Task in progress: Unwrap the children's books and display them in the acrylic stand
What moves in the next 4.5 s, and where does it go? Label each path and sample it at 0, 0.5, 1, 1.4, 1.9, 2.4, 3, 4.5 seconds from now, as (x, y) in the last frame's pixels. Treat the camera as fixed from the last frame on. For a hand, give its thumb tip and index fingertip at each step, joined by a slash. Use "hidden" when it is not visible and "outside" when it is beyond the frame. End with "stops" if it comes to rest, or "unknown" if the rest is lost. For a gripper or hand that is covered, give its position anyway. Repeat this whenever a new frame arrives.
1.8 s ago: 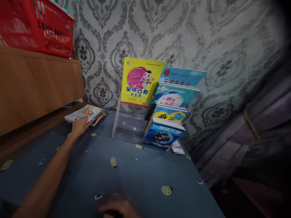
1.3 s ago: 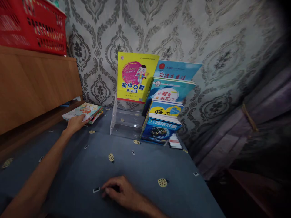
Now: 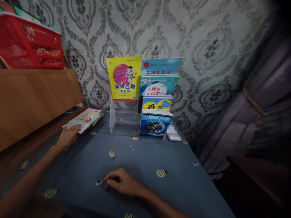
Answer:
white and teal Journey to the West picture book: (83, 120) (84, 122) (86, 125) (97, 147) (99, 149) (119, 161) (137, 169) (137, 171)
left hand: (77, 133)/(82, 126) (80, 134)/(84, 130) (79, 137)/(85, 131) (106, 165)/(107, 158) (87, 142)/(88, 138) (105, 152)/(106, 148) (120, 151)/(122, 148) (124, 148)/(128, 144)
right hand: (107, 183)/(100, 183) (107, 183)/(100, 183) (106, 177)/(103, 177) (117, 157)/(114, 163) (126, 149)/(123, 151) (144, 142)/(141, 140) (149, 149)/(144, 145) (150, 147)/(145, 143)

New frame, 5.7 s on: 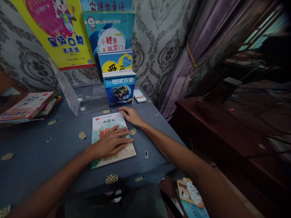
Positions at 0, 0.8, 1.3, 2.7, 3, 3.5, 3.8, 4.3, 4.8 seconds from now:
white and teal Journey to the West picture book: (111, 137) (111, 138) (112, 138) (111, 137) (112, 139) (100, 146) (97, 143) stops
left hand: (126, 144)/(134, 141) (125, 149)/(135, 147) (104, 121)/(108, 117) (102, 119)/(107, 116) (102, 120)/(105, 117) (108, 119)/(108, 118) (124, 131)/(121, 124) (122, 126)/(120, 123) (123, 127)/(120, 123)
right hand: (121, 111)/(117, 110) (122, 113)/(117, 112) (121, 113)/(116, 112) (106, 142)/(99, 136) (123, 115)/(119, 112) (123, 116)/(118, 115) (123, 115)/(119, 114) (124, 114)/(119, 114) (124, 113)/(125, 119)

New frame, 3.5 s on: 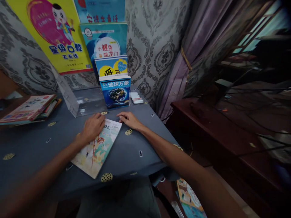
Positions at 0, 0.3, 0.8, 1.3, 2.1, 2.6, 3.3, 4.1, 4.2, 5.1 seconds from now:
white and teal Journey to the West picture book: (97, 146) (94, 143) (93, 143) (94, 144) (97, 140) (102, 134) (103, 134) stops
left hand: (105, 120)/(105, 120) (120, 131)/(117, 125) (118, 127)/(116, 124) (119, 128)/(116, 124) (97, 119)/(98, 118) (99, 119)/(99, 120) (98, 123)/(101, 119) (100, 124)/(101, 120) (106, 132)/(107, 125) (115, 149)/(117, 138)
right hand: (119, 117)/(115, 117) (119, 116)/(115, 116) (120, 115)/(116, 116) (121, 115)/(121, 120) (115, 124)/(112, 122) (117, 120)/(113, 114) (81, 174)/(76, 162) (114, 153)/(108, 139) (115, 150)/(110, 135) (118, 138)/(113, 133)

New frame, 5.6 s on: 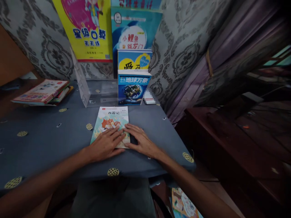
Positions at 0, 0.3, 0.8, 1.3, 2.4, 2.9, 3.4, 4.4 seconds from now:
white and teal Journey to the West picture book: (111, 127) (112, 127) (114, 128) (113, 129) (112, 126) (113, 128) (109, 126) (97, 134)
left hand: (124, 150)/(126, 135) (121, 142)/(124, 134) (114, 128)/(119, 122) (105, 115)/(105, 110) (99, 108)/(101, 108) (100, 109)/(107, 111) (101, 107)/(103, 109) (120, 126)/(119, 114)
right hand: (124, 144)/(121, 129) (124, 132)/(121, 119) (120, 116)/(120, 107) (119, 116)/(121, 108) (120, 108)/(119, 110) (122, 107)/(117, 111) (125, 108)/(119, 110) (125, 107)/(117, 115)

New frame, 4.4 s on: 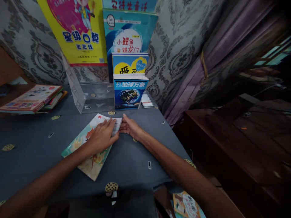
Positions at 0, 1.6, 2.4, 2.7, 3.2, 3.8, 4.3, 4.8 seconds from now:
white and teal Journey to the West picture book: (93, 144) (93, 136) (100, 125) (100, 125) (93, 122) (82, 104) (54, 32) (64, 21)
left hand: (117, 134)/(116, 120) (77, 100)/(85, 107) (71, 116)/(86, 117) (73, 116)/(88, 117) (70, 121)/(82, 120) (62, 97)/(62, 101) (17, 25)/(21, 36) (29, 14)/(35, 22)
right hand: (122, 113)/(114, 122) (111, 114)/(108, 116) (114, 124)/(112, 122) (114, 123)/(110, 122) (112, 115)/(110, 116) (97, 90)/(102, 99) (77, 18)/(84, 32) (85, 10)/(88, 19)

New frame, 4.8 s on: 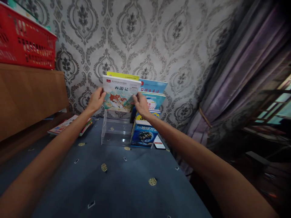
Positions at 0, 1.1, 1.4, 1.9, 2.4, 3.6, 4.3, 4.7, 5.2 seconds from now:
white and teal Journey to the West picture book: (120, 95) (120, 101) (120, 100) (119, 104) stops
left hand: (107, 92)/(106, 94) (108, 97)/(107, 98) (108, 96)/(107, 97) (108, 100)/(108, 101) (107, 103)/(108, 104) stops
right hand: (132, 94)/(131, 95) (132, 100)/(131, 98) (132, 100)/(131, 95) (130, 103)/(131, 94) (129, 113)/(131, 101) (123, 126)/(121, 117) (122, 121)/(121, 113) stops

